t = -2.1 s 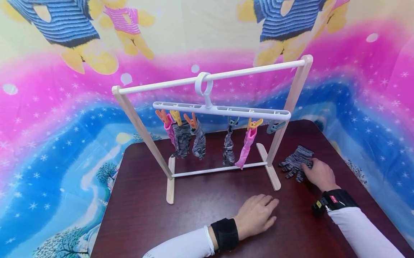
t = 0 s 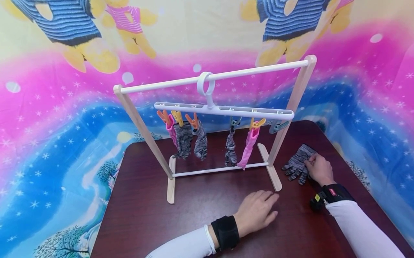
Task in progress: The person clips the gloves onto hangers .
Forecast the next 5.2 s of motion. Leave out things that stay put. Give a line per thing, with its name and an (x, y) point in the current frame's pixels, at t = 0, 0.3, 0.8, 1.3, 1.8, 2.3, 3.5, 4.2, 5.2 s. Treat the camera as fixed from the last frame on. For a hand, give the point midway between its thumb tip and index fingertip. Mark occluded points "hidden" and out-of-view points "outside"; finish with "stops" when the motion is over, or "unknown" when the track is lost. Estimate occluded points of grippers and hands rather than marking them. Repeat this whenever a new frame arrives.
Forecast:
gray striped knit glove: (299, 163) (300, 160) (299, 156) (298, 154) (297, 153) (296, 153) (289, 158) (285, 160) (280, 162)
left hand: (280, 204) (280, 200) (275, 188) (273, 179) (271, 172) (272, 168) (273, 150) (277, 140) (279, 124)
right hand: (311, 162) (311, 159) (309, 155) (307, 154) (307, 154) (307, 155) (298, 163) (292, 165) (289, 166)

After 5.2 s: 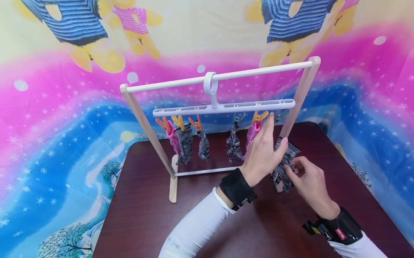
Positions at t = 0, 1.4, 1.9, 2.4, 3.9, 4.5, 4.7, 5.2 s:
gray striped knit glove: (283, 163) (284, 164) (284, 163) (283, 162) (281, 161) (282, 158) (281, 156) (279, 152)
left hand: (283, 125) (283, 114) (285, 109) (290, 114) (285, 126) (283, 126) stops

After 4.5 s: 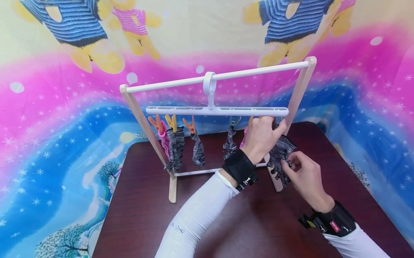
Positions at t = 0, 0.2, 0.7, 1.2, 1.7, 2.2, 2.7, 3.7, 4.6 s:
gray striped knit glove: (280, 158) (280, 156) (277, 152) (276, 151) (277, 151) (277, 151) (277, 152) (277, 150) (274, 147)
left hand: (281, 126) (281, 126) (280, 127) (279, 128) (280, 129) (284, 128) (284, 130) (279, 135) (267, 148)
right hand: (289, 162) (288, 161) (285, 160) (281, 158) (282, 155) stops

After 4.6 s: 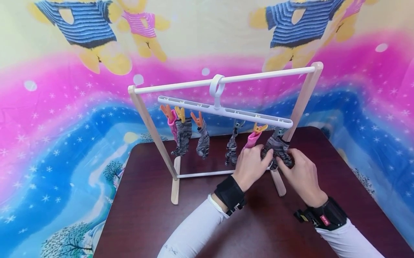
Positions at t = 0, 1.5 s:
left hand: (271, 150) (258, 169)
right hand: (285, 157) (284, 171)

